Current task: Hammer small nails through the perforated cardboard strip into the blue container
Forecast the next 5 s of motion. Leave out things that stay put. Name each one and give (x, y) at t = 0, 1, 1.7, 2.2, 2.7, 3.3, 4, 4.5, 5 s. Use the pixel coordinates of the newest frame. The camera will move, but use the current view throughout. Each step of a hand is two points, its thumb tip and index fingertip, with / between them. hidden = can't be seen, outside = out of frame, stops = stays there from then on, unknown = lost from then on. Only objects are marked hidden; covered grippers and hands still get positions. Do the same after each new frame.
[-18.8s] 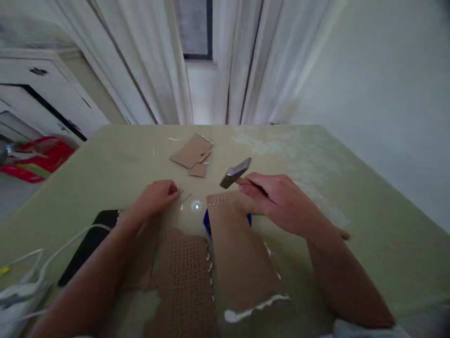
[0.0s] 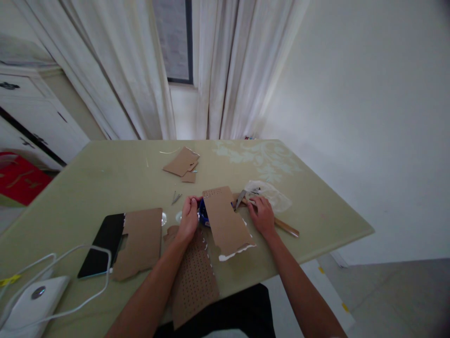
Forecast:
densely perforated cardboard piece: (193, 273) (193, 273) (182, 260) stops
plain notched cardboard piece: (140, 241) (140, 241) (130, 238) (130, 236) (131, 236) (131, 236) (126, 233) (125, 227) (139, 186)
left hand: (195, 196)/(199, 201) (179, 242)/(188, 239) (149, 268)/(166, 253) (136, 266)/(152, 255) (137, 263)/(147, 255) (147, 261)/(154, 253) (125, 259)/(140, 251) (120, 251)/(136, 243) (148, 194)/(147, 192)
right hand: (248, 202)/(249, 202) (259, 224)/(249, 225) (252, 225)/(246, 226) stops

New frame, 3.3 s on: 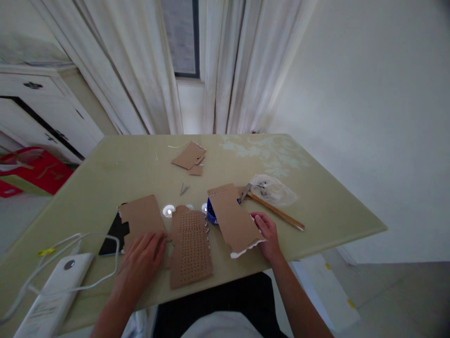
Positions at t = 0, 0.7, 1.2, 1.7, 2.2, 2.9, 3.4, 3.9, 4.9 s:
hammer with wooden handle: (269, 207) (269, 207) (269, 207) (269, 207) (269, 207) (269, 207) (270, 206) (275, 190) (264, 178)
white-edged cardboard strip with a few holes: (233, 220) (234, 219) (232, 219) (233, 218) (232, 218) (229, 224) (230, 223) (233, 224) (230, 239)
plain notched cardboard piece: (143, 223) (140, 220) (138, 215) (150, 178) (196, 162) stops
left hand: (159, 245)/(164, 238) (139, 242)/(152, 236) (135, 234)/(148, 229) (158, 184)/(157, 182) (195, 216)/(194, 207) (188, 213)/(186, 203) (212, 194)/(211, 186) (215, 196)/(211, 185) (211, 194)/(211, 186)
right hand: (255, 216)/(250, 217) (255, 216)/(250, 217) (256, 216)/(250, 218) (255, 216)/(250, 218) (257, 215)/(250, 217) (253, 222)/(249, 218) (255, 200)/(256, 196) (271, 187)/(271, 190) (264, 170)/(261, 177)

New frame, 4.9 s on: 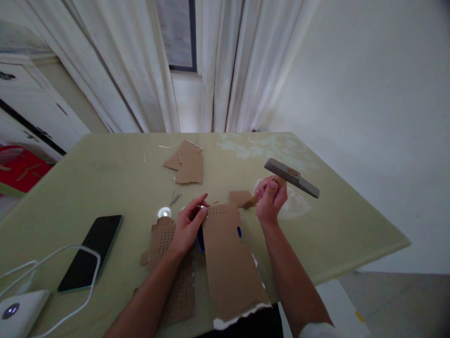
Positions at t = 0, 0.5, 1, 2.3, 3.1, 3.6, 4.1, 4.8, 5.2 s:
hammer with wooden handle: (272, 189) (293, 197) (284, 188) (250, 203) stops
white-edged cardboard strip with a few holes: (229, 260) (231, 263) (231, 264) (231, 270) stops
left hand: (206, 207)/(207, 196) (207, 207)/(207, 197) (204, 211)/(206, 198) (208, 215)/(205, 214) (210, 216)/(211, 214) (210, 216)/(211, 214) stops
right hand: (273, 180)/(268, 187) (295, 194)/(284, 197) (281, 186)/(273, 193) (242, 184)/(233, 186) stops

